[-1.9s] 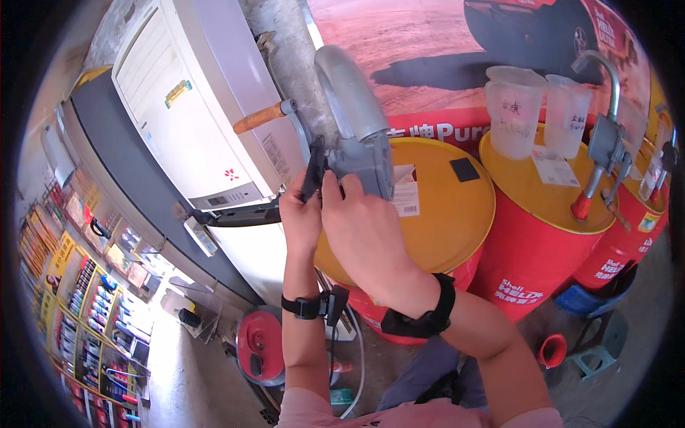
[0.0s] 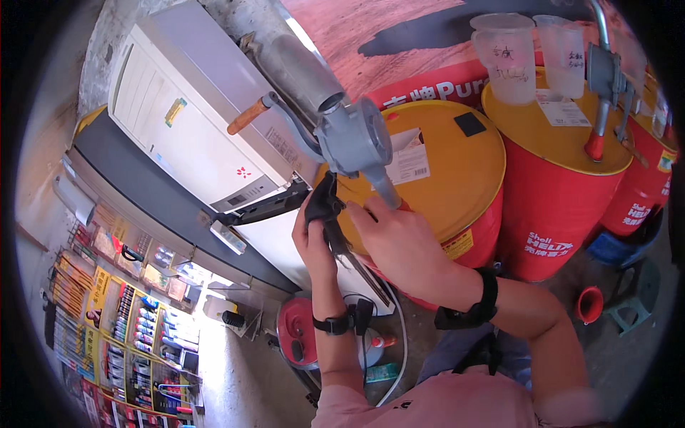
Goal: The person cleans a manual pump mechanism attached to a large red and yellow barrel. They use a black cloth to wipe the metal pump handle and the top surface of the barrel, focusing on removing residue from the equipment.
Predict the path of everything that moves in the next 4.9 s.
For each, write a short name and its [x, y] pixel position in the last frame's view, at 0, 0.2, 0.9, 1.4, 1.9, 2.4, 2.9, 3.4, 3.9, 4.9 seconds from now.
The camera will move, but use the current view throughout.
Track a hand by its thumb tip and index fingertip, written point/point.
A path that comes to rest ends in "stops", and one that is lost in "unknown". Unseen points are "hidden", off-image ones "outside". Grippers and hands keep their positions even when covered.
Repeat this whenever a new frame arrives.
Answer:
black cloth: [323, 203] [321, 202] [331, 198] [335, 183] [334, 177] [317, 159] [313, 151] [315, 157] [314, 154] [376, 228]
black-handled screwdriver: [367, 212] [356, 206] hidden hidden [352, 139] [342, 114] [328, 117] [320, 121] [303, 114] [396, 224]
left hand: [318, 217]/[317, 191] [306, 204]/[310, 182] [301, 174]/[314, 172] [318, 159]/[311, 140] [316, 162]/[312, 142] [316, 169]/[316, 144] [316, 168]/[319, 152] [318, 166]/[318, 153] [320, 164]/[318, 150] [351, 209]/[342, 199]
right hand: [369, 239]/[360, 205] [364, 232]/[351, 198] [359, 192]/[349, 168] [343, 159]/[344, 152] [351, 144]/[348, 137] [338, 123]/[337, 121] [323, 122]/[332, 117] [327, 129]/[327, 120] [325, 133]/[327, 128] [403, 235]/[391, 224]

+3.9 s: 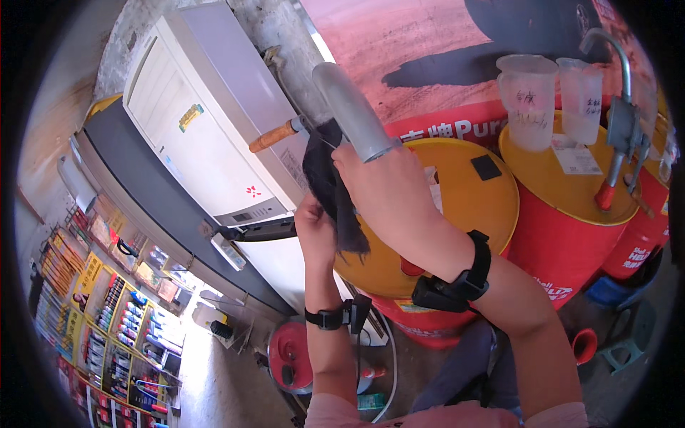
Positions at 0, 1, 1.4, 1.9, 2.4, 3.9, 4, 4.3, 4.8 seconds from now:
black cloth: [332, 187] [388, 270] [376, 249] [348, 229] [349, 185] [358, 206] [360, 206] [361, 213] [377, 251]
black-handled screwdriver: [330, 147] [409, 269] [442, 266] [469, 244] [467, 246] [341, 184] [338, 179] [339, 176] [342, 170]
left hand: [338, 198]/[337, 184] [363, 247]/[355, 236] [354, 233]/[345, 231] [332, 198]/[327, 195] [347, 163]/[353, 159] [329, 158]/[349, 163] [332, 158]/[349, 158] [335, 160]/[350, 165] [366, 201]/[365, 180]
right hand: [350, 170]/[353, 165] [415, 279]/[405, 268] [448, 271]/[439, 264] [470, 247]/[464, 241] [470, 248]/[465, 244] [344, 185]/[339, 176] [339, 182]/[335, 170] [344, 189]/[344, 180] [347, 175]/[340, 162]

